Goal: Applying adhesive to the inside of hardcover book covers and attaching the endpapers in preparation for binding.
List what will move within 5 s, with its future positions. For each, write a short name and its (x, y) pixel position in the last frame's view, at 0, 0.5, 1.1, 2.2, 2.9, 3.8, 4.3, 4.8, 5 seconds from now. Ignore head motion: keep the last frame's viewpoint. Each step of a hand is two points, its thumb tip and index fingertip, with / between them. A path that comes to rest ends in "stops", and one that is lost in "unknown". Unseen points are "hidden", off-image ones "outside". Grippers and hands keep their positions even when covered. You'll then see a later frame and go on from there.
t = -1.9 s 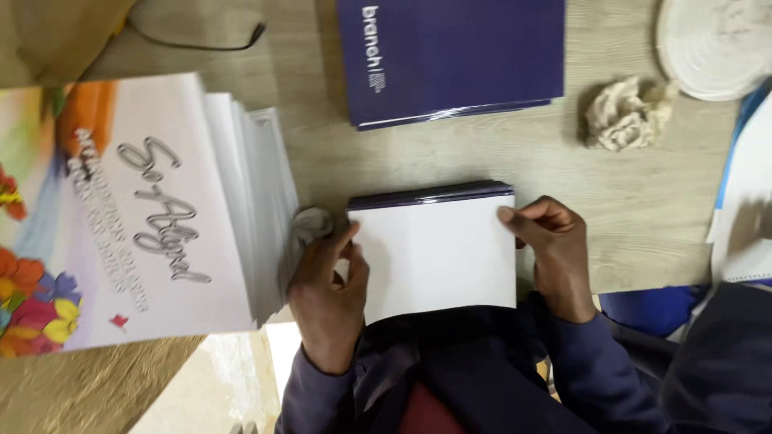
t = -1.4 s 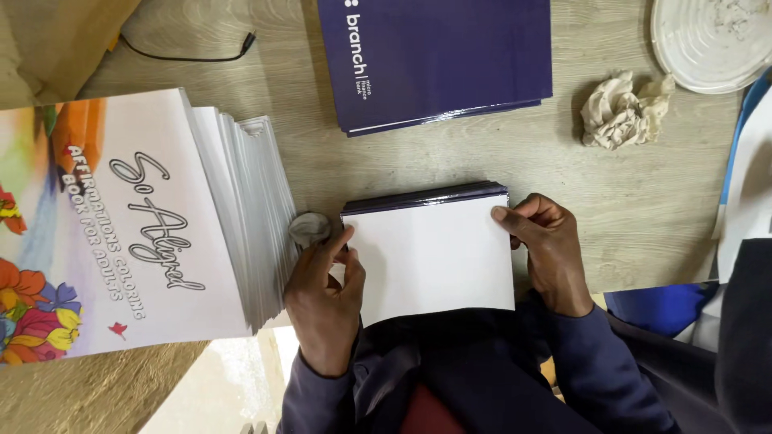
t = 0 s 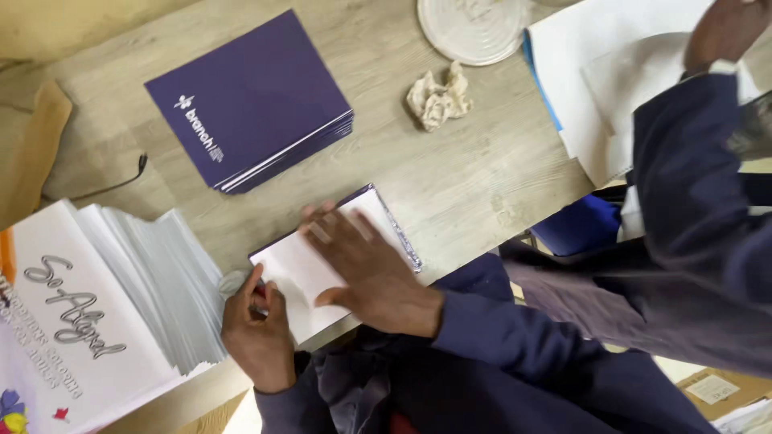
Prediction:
grey and red cloth wad: (233, 285) (233, 285) (233, 285) (383, 295) (269, 236) (286, 272) (332, 232) (376, 194) (396, 183)
left hand: (268, 285)/(254, 265) (261, 291)/(248, 270) (306, 273)/(248, 248) (374, 407)/(381, 352) (264, 323)/(244, 299) (265, 321)/(249, 294) (266, 318)/(249, 291) (266, 319)/(247, 293) (264, 328)/(246, 294)
right hand: (315, 298)/(307, 236) (347, 255)/(357, 194) (346, 252)/(353, 197) (366, 325)/(370, 298) (262, 255)/(245, 245) (266, 278)/(250, 271) (327, 232)/(321, 225) (372, 208)/(374, 202) (386, 193)/(387, 184)

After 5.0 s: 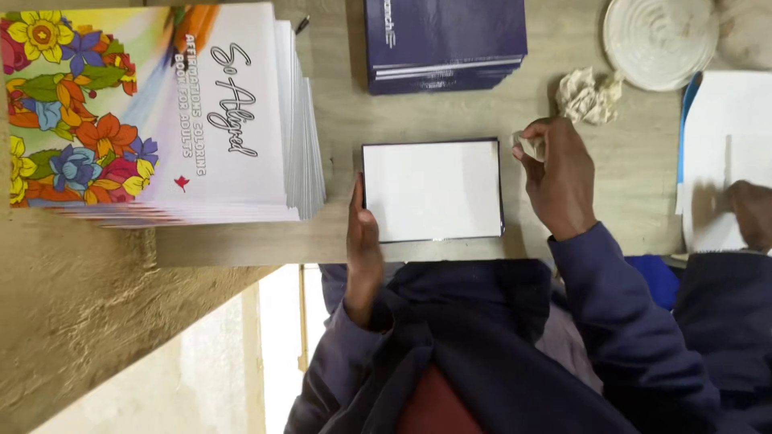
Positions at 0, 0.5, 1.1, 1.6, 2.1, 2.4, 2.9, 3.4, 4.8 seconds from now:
grey and red cloth wad: (528, 146) (500, 202) (486, 182) (417, 232) (415, 250) (381, 241) (388, 263) (382, 189) hidden
left hand: (361, 211)/(351, 177) (399, 148)/(365, 111) (399, 149)/(384, 118) (398, 150)/(387, 125) (396, 156)/(387, 130) (391, 149)/(383, 124) (336, 165)/(347, 123) (341, 233)/(328, 202) unknown
right hand: (516, 150)/(529, 139) (524, 208)/(492, 188) (502, 190)/(487, 183) (428, 255)/(409, 238) (426, 257)/(401, 241) (379, 256)/(369, 245) (382, 261)/(370, 237) (388, 185)/(363, 189) unknown

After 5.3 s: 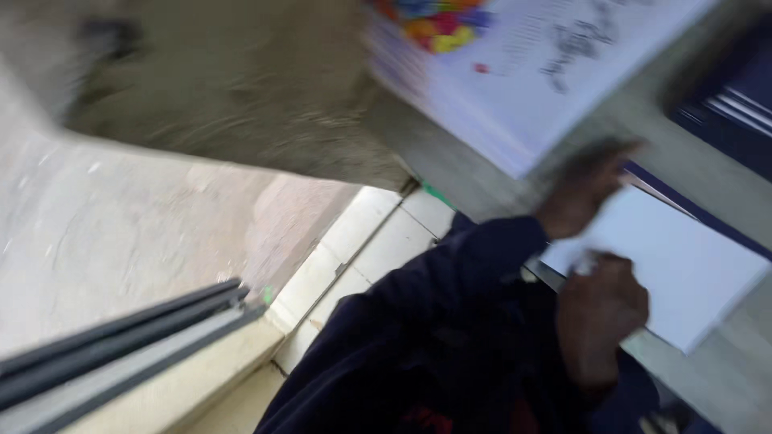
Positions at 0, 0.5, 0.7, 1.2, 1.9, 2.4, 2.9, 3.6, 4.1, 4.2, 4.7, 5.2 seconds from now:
white endpaper sheet: (661, 263) (661, 263) (661, 263) (661, 263) (661, 263) (661, 263) (661, 263) (682, 270) outside outside outside outside
navy hardcover book cover: (661, 263) (661, 263) (661, 263) (661, 263) (661, 263) (661, 263) (661, 263) (678, 270) outside outside outside outside
grey and red cloth wad: (585, 263) (577, 240) (590, 206) (601, 208) (732, 279) (532, 257) (526, 227) (536, 181) stops
left hand: (627, 172)/(644, 137) (594, 160)/(609, 128) (602, 208)/(603, 160) (603, 205)/(605, 161) (600, 207)/(614, 165) (589, 201)/(606, 160) (523, 212)/(534, 220) (554, 250)/(572, 218) (727, 130)/(735, 69) (737, 99)/(765, 32) (708, 82)/(756, 23) (674, 325)/(681, 307)
right hand: (598, 271)/(609, 268) (601, 261)/(601, 234) (617, 227)/(617, 197) (633, 232)/(634, 204) (749, 262)/(767, 271) (552, 264)/(552, 249) (560, 322)/(621, 288) (688, 366)/(739, 348) outside outside outside outside

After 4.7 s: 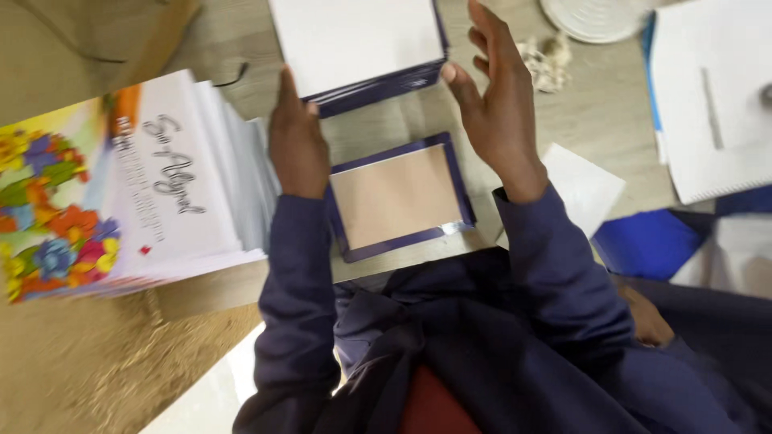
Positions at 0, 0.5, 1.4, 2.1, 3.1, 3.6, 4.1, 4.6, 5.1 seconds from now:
white endpaper sheet: (581, 190) (581, 190) (579, 218) (586, 237) (468, 231) (391, 224) (381, 194) (384, 195) (388, 192)
left hand: (309, 107)/(281, 71) (426, 254)/(413, 244) (547, 275)/(536, 274) (597, 272)/(593, 273) (395, 289)/(382, 310) (329, 237)/(323, 217) (325, 211)/(320, 185) (330, 209)/(326, 182) (336, 208)/(331, 183)
right hand: (448, 62)/(479, 7) (654, 250)/(636, 239) (635, 257)/(589, 245) (586, 236)/(587, 233) (541, 204)/(550, 204) (470, 172)/(476, 179) (459, 159)/(461, 157) (463, 166)/(464, 162) (449, 157)/(460, 163)

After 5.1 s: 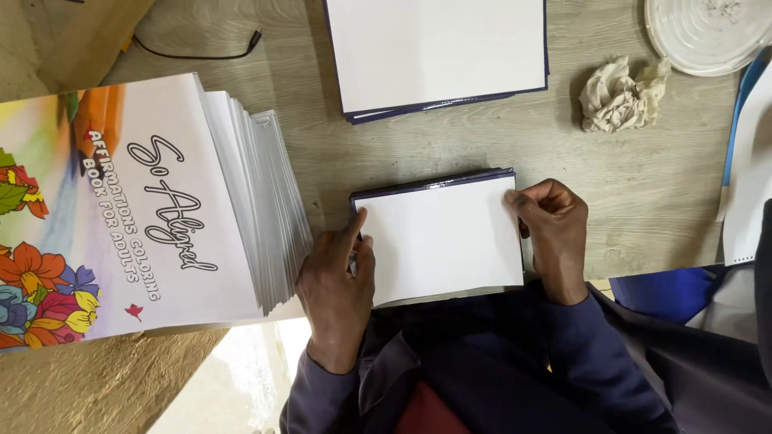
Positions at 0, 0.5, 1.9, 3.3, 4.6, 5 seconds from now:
grey and red cloth wad: (332, 257) (332, 257) (332, 257) (332, 257) (417, 223) (373, 187)
white endpaper sheet: (439, 240) (449, 242) (442, 235) (442, 219) stops
left hand: (367, 242)/(365, 213) (362, 244)/(359, 215) (364, 240)/(360, 211) (449, 245)/(404, 196) (351, 305)/(318, 274) (331, 305)/(301, 272)
right hand: (506, 193)/(518, 203) (510, 194)/(524, 206) (509, 190)/(523, 200) (474, 247)/(505, 185) (384, 280)/(369, 260) (351, 223)/(349, 228)

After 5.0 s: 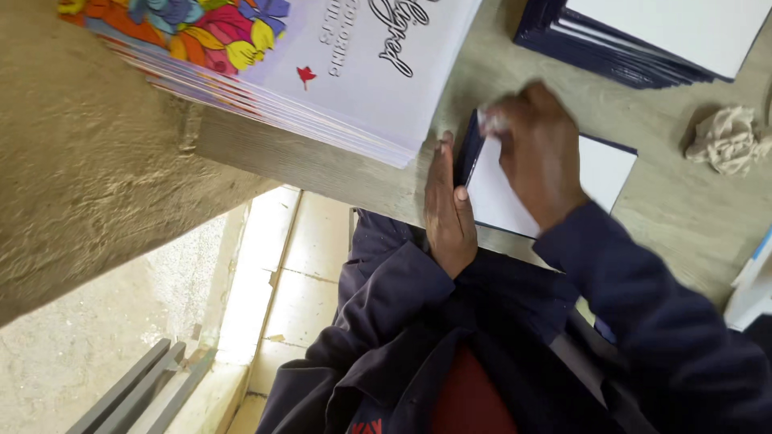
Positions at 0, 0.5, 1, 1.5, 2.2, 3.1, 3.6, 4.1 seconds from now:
grey and red cloth wad: (491, 122) (544, 101) (562, 125) (497, 147) (610, 171) (558, 235) (457, 196) (563, 182)
left hand: (461, 190)/(445, 145) (463, 196)/(450, 153) (469, 196)/(465, 154) (541, 125)/(531, 71) (531, 118)/(534, 79) (532, 121)/(525, 76) (530, 119)/(532, 75) (496, 154)/(493, 101)
right hand: (488, 132)/(492, 133) (536, 112)/(545, 87) (571, 122)/(588, 111) (528, 148)/(539, 143) (636, 166)/(651, 186) (549, 255)/(551, 240) (472, 225)/(457, 223) (574, 207)/(574, 191)

